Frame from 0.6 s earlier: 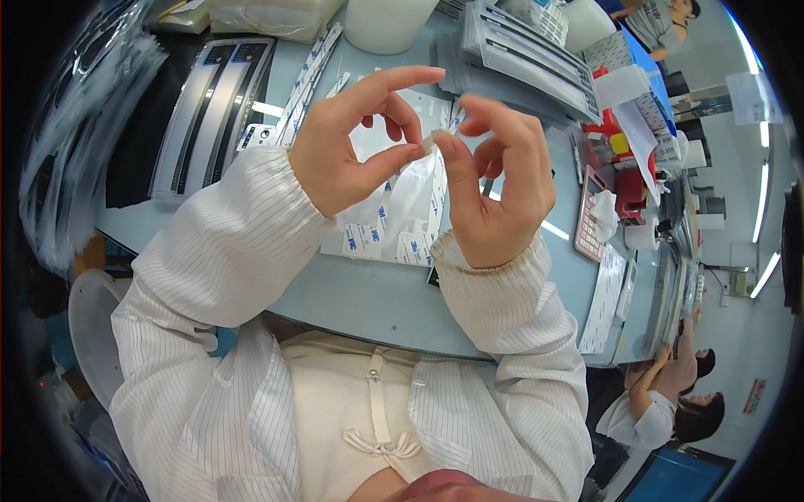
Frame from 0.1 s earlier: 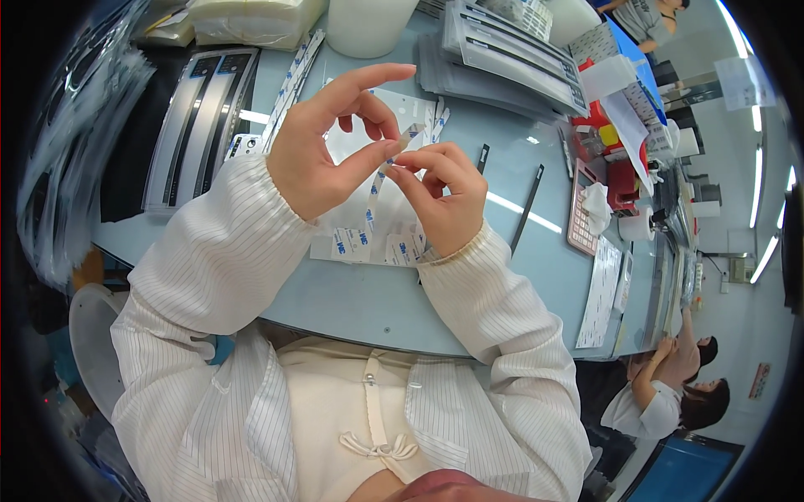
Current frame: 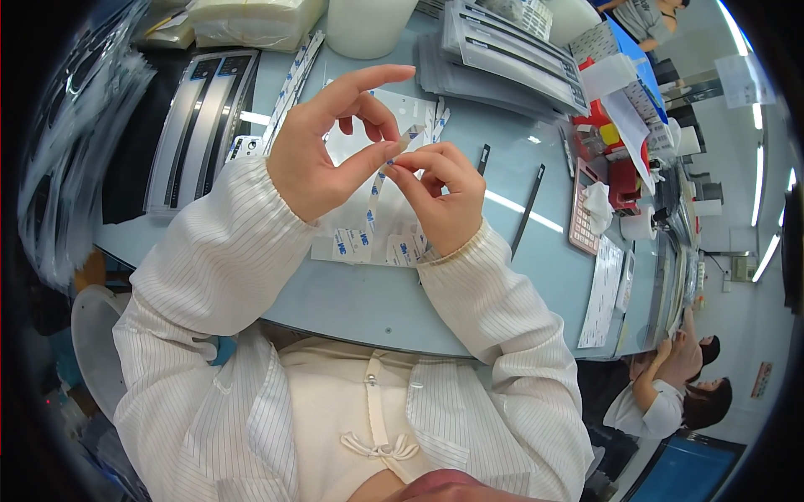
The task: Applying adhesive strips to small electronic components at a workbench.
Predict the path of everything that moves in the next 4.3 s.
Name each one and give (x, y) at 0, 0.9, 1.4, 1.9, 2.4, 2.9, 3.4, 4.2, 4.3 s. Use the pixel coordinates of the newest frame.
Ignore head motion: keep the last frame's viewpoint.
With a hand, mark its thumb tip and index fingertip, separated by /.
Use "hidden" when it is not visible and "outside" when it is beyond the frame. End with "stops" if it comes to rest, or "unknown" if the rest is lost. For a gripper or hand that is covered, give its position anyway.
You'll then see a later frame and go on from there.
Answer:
white 3M adhesive strip with die-cut tab: (378, 183) (402, 165) (424, 178) (392, 140) (375, 139) (383, 144) (365, 187) (543, 202) (527, 206)
translucent adhesive backing sheet: (362, 195) (380, 153) (382, 153) (368, 130) (377, 124) (378, 130) (379, 139) (350, 145) (343, 169)
left hand: (387, 150)/(408, 75) (378, 141)/(346, 93) (367, 157)/(366, 112) (342, 133)/(344, 101) (342, 142)/(350, 106) (342, 165)/(352, 117) (347, 166)/(358, 110) (285, 144)/(280, 83) (258, 138)/(259, 88)
right hand: (390, 172)/(397, 162) (423, 155)/(433, 151) (432, 180)/(447, 168) (383, 192)/(418, 131) (378, 192)/(394, 134) (395, 186)/(417, 140) (390, 200)/(410, 171) (520, 232)/(581, 191) (506, 238)/(561, 191)

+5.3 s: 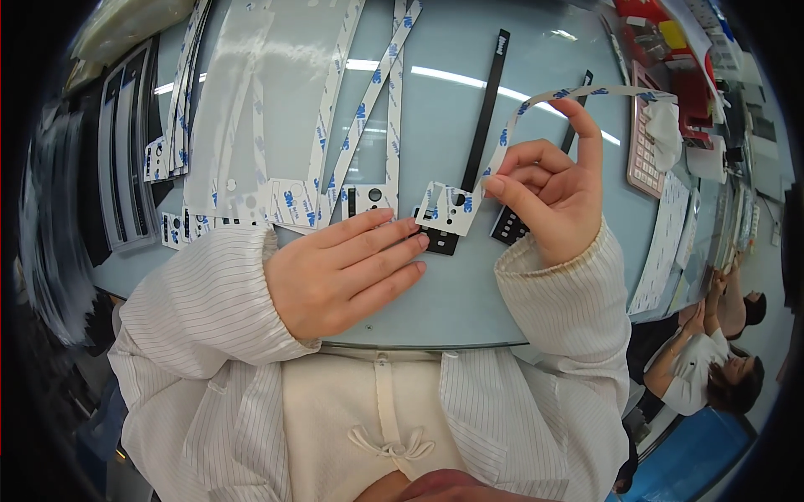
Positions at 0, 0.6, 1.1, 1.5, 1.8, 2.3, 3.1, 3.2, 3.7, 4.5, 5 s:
white 3M adhesive strip with die-cut tab: (510, 125) (500, 151) stops
left hand: (377, 282)/(411, 259) (360, 294)/(392, 276) (356, 292)/(382, 274) (355, 291)/(381, 273) (355, 292)/(381, 274) (354, 293)/(381, 274) (367, 290)/(391, 274) (367, 290)/(391, 274) (364, 290)/(393, 274) (365, 286)/(393, 263) (373, 286)/(403, 264)
right hand: (494, 184)/(544, 104) (487, 208)/(538, 120) (485, 209)/(537, 120) (485, 211)/(536, 117) (484, 212)/(537, 119) stops

